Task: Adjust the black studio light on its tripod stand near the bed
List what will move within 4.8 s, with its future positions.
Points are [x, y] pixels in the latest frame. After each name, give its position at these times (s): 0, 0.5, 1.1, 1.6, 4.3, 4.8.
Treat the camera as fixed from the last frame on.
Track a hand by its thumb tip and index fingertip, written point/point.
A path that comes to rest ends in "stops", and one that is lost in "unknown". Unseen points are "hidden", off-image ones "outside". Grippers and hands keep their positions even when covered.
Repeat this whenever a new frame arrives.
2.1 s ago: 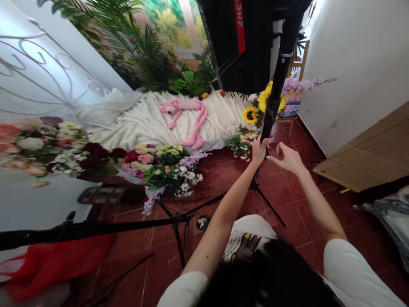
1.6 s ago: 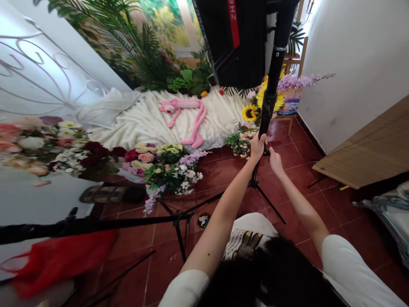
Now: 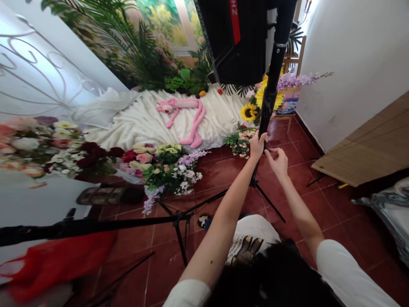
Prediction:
black ZHEYU studio light with red stripe on tripod stand: [268, 104] [269, 106] [269, 110] [265, 125] hidden hidden
black studio light with round reflector and cable on tripod stand: [66, 229] [66, 229] [66, 229] [66, 229] outside outside
left hand: [266, 130]/[266, 140] [265, 131]/[266, 138] [264, 131]/[266, 138] [249, 152]/[251, 154] outside/[40, 218] [6, 260]/[68, 217]
right hand: [266, 150]/[269, 152] [265, 149]/[270, 155] [266, 146]/[271, 154] [265, 145]/[270, 155] [41, 220]/[60, 213] [20, 201]/[50, 206]

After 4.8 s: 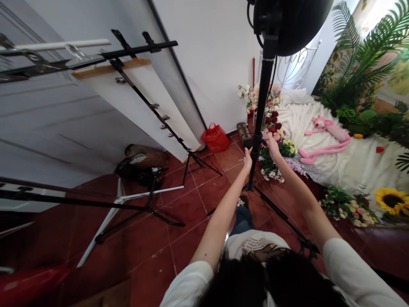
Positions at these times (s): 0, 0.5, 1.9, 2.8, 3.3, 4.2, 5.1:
black studio light with round reflector and cable on tripod stand: [258, 128] [258, 126] [258, 120] stops
left hand: [244, 147]/[259, 149] [249, 148]/[256, 146] [257, 140]/[255, 138] [254, 136]/[256, 132] [255, 135]/[256, 133] [256, 134]/[256, 131] [261, 148]/[255, 148]
right hand: [267, 133]/[264, 140] [253, 152]/[255, 149] [264, 170]/[263, 170] [259, 146]/[259, 146] [262, 150]/[260, 146] stops

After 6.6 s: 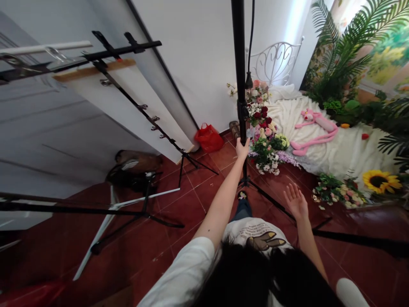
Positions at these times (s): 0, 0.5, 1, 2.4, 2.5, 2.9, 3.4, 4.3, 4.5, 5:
black ZHEYU studio light with red stripe on tripod stand: [377, 244] [377, 244] hidden outside outside outside outside outside outside outside
black studio light with round reflector and cable on tripod stand: [242, 109] [246, 146] stops
left hand: [249, 139]/[245, 140] [278, 174]/[271, 169] unknown
right hand: [298, 191]/[295, 185] [347, 255]/[349, 248] [384, 300]/[393, 296] outside outside outside outside outside outside outside

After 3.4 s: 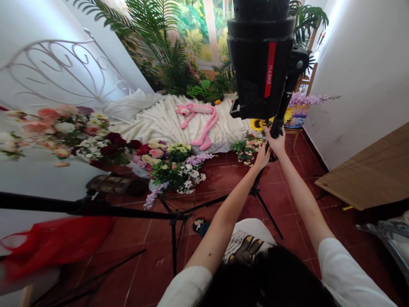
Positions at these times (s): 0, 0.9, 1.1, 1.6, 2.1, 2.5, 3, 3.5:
black ZHEYU studio light with red stripe on tripod stand: [277, 125] [274, 136] [274, 137] [275, 141] stops
right hand: [265, 127]/[269, 123] [268, 151]/[274, 143] [275, 164]/[276, 157] [276, 156]/[278, 155] [275, 163]/[279, 158] [275, 161]/[275, 157] [273, 159]/[279, 158] [274, 156]/[281, 157]

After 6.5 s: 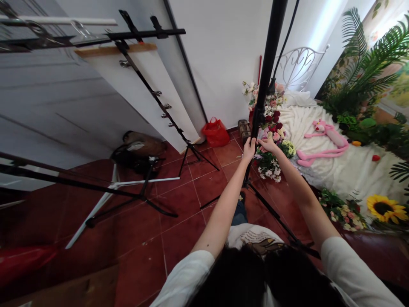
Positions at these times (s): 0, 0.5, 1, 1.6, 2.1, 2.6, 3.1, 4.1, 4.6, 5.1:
black studio light with round reflector and cable on tripod stand: [258, 115] [258, 117] [259, 117] [256, 129] [256, 132] [255, 129] [255, 129] [255, 130] [255, 130] [256, 133]
left hand: [254, 137]/[256, 143] [254, 138]/[256, 144] [253, 138]/[256, 143] [258, 147]/[253, 142] stops
right hand: [255, 140]/[258, 145] [260, 131]/[261, 139] [250, 125]/[256, 105] [248, 133]/[257, 118] [253, 148]/[256, 131] [260, 157]/[261, 145] [261, 141]/[260, 137] [258, 139]/[260, 141] [261, 146]/[263, 147] [290, 223]/[288, 221]

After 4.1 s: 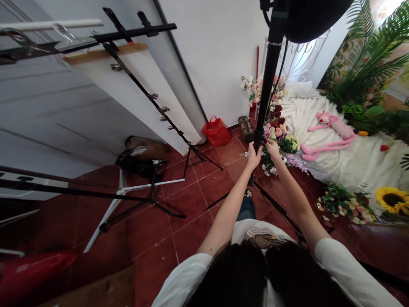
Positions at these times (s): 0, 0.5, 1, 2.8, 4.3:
black ZHEYU studio light with red stripe on tripod stand: [390, 281] [390, 281] [390, 281] outside outside
black studio light with round reflector and cable on tripod stand: [259, 130] [260, 130] [261, 134] [273, 164] [273, 164]
left hand: [262, 147]/[257, 143] [262, 146]/[257, 143] [262, 146]/[256, 142] outside outside
right hand: [262, 138]/[264, 139] [266, 145]/[268, 146] [299, 222]/[297, 220] outside outside

